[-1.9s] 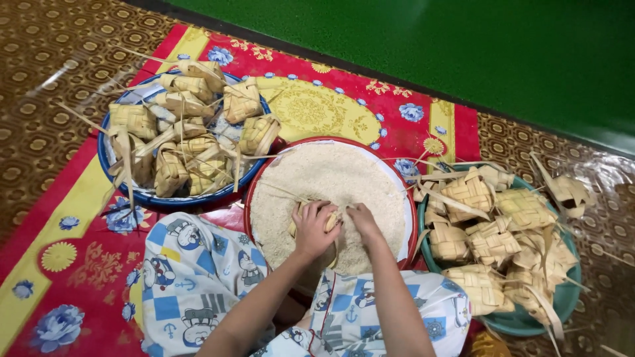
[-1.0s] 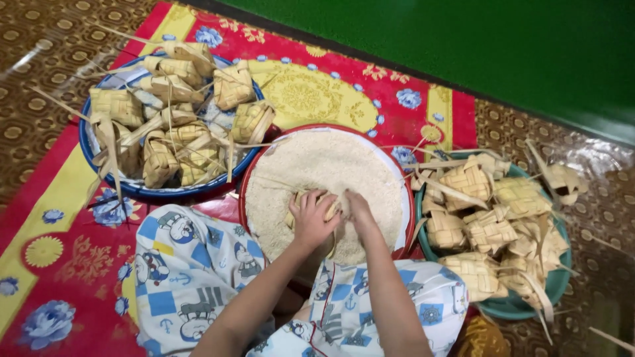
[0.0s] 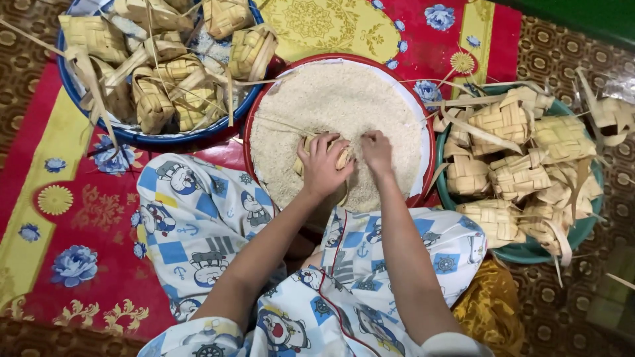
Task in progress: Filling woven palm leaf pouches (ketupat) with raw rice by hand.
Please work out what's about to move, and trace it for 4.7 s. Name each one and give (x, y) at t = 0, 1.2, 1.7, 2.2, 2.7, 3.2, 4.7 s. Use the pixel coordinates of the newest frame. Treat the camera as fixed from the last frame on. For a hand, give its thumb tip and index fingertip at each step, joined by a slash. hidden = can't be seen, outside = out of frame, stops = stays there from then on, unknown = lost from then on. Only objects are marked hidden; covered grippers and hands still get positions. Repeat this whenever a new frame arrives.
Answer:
right hand: (360, 137)/(363, 134) (358, 144)/(365, 150) (387, 115)/(376, 130) (372, 114)/(369, 111) (376, 119)/(366, 126) (369, 116)/(357, 127) (359, 130)/(363, 133)

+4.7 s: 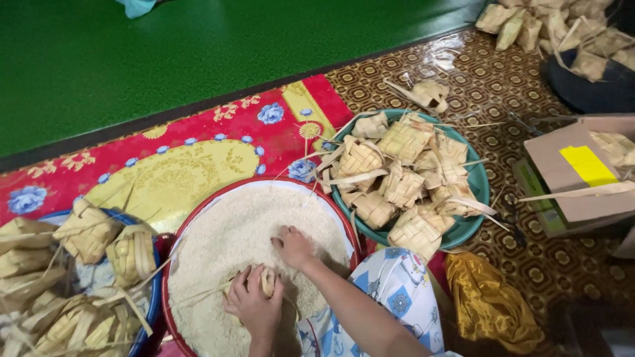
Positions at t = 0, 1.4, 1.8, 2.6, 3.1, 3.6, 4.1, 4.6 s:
woven palm leaf pouch: (252, 289) (239, 289) (243, 284) (240, 288) (243, 284) (246, 285) stops
right hand: (273, 238)/(280, 235) (264, 237)/(264, 240) (266, 226)/(273, 246) (276, 230)/(273, 239) (263, 228)/(268, 253) (260, 262)/(273, 261) (263, 220)/(267, 241) (272, 247)/(278, 241)

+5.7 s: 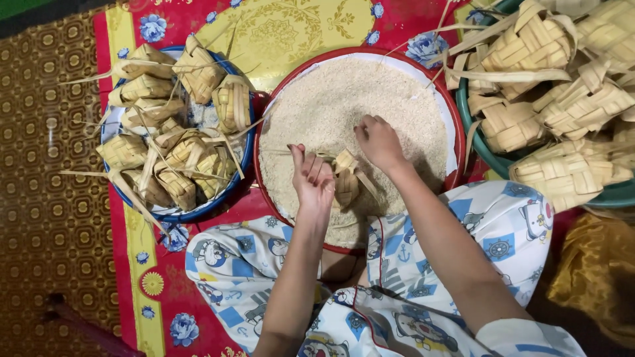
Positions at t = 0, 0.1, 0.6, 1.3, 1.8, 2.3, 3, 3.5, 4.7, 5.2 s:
left hand: (291, 148)/(301, 147) (290, 147)/(303, 146) (276, 134)/(302, 122) (386, 132)/(379, 116) (384, 129)/(383, 122) (431, 184)/(428, 181) (432, 175)/(426, 175) (363, 172)/(345, 155) (350, 149)/(342, 114) (306, 237)/(368, 206)
right hand: (358, 131)/(358, 133) (355, 130)/(356, 130) (340, 135)/(340, 121) (422, 105)/(360, 88) (387, 102)/(365, 82) (349, 117)/(349, 114) (358, 143)/(354, 137) (378, 108)/(385, 92) (328, 133)/(319, 111) (431, 214)/(331, 196)

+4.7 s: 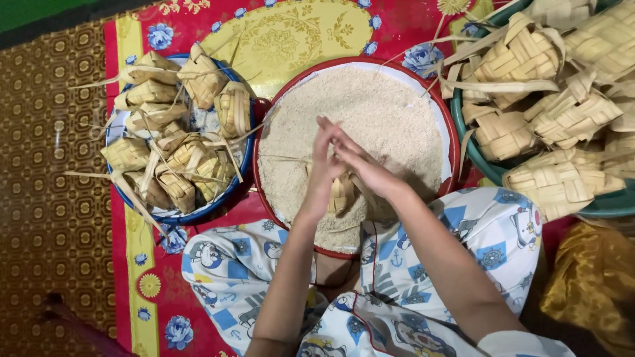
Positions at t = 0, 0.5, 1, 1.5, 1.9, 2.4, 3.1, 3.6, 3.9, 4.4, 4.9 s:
woven palm leaf pouch: (337, 190) (337, 190) (337, 190) (337, 190) (337, 190) (337, 190) (329, 169) (327, 161) stops
left hand: (350, 155)/(343, 122) (304, 239)/(365, 210) (272, 341)/(350, 331) (293, 313)/(327, 307) (312, 306)/(328, 284) (346, 168)/(335, 153) (366, 172)/(354, 159) (367, 156)/(359, 148) (369, 162)/(360, 152) stops
right hand: (328, 139)/(320, 118) (425, 219)/(329, 199) (326, 356)/(276, 302) (302, 266)/(284, 273) (300, 293)/(268, 298) (387, 119)/(388, 114) (395, 109)/(378, 120) (403, 106)/(395, 133) (390, 109)/(388, 139) (394, 109)/(384, 134) (382, 121)/(375, 133)

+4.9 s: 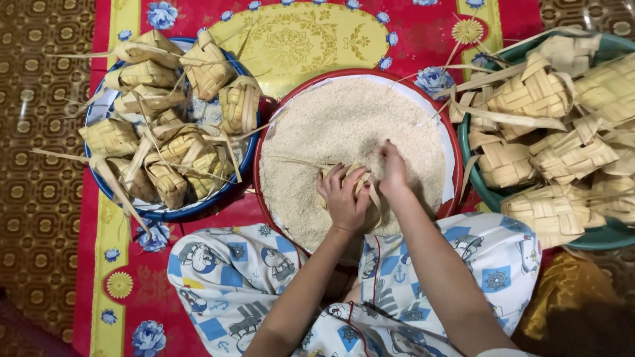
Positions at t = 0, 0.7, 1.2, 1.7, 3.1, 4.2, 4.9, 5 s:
left hand: (369, 184)/(363, 170) (371, 185)/(364, 170) (371, 185)/(365, 170) (370, 184)/(364, 170) (364, 182)/(357, 169) (367, 175)/(361, 163) (369, 171)/(361, 159) (367, 173)/(356, 158)
right hand: (384, 142)/(375, 153) (393, 136)/(384, 166) (379, 144)/(376, 143) (399, 130)/(388, 156) (377, 144)/(363, 163) (378, 146)/(373, 148) (394, 171)/(393, 162) (394, 182)/(397, 159)

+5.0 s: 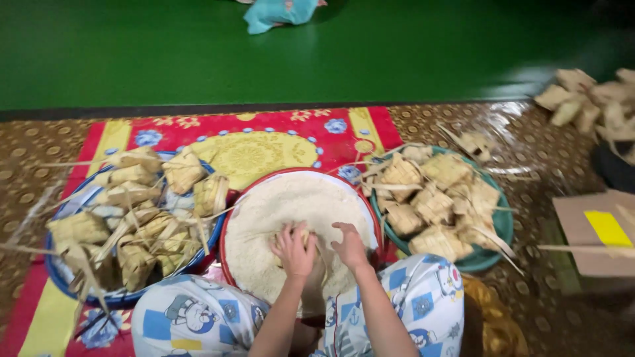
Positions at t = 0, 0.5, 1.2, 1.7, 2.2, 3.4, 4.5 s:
left hand: (313, 234)/(303, 224) (299, 233)/(295, 227) (242, 262)/(241, 246) (271, 268)/(266, 263) (317, 264)/(307, 238) (282, 302)/(272, 308) (311, 236)/(315, 229)
right hand: (334, 241)/(333, 224) (360, 261)/(364, 255) (332, 254)/(331, 250) (328, 271)/(327, 268) (331, 246)/(302, 239) (326, 336)/(337, 331) (329, 227)/(326, 225)

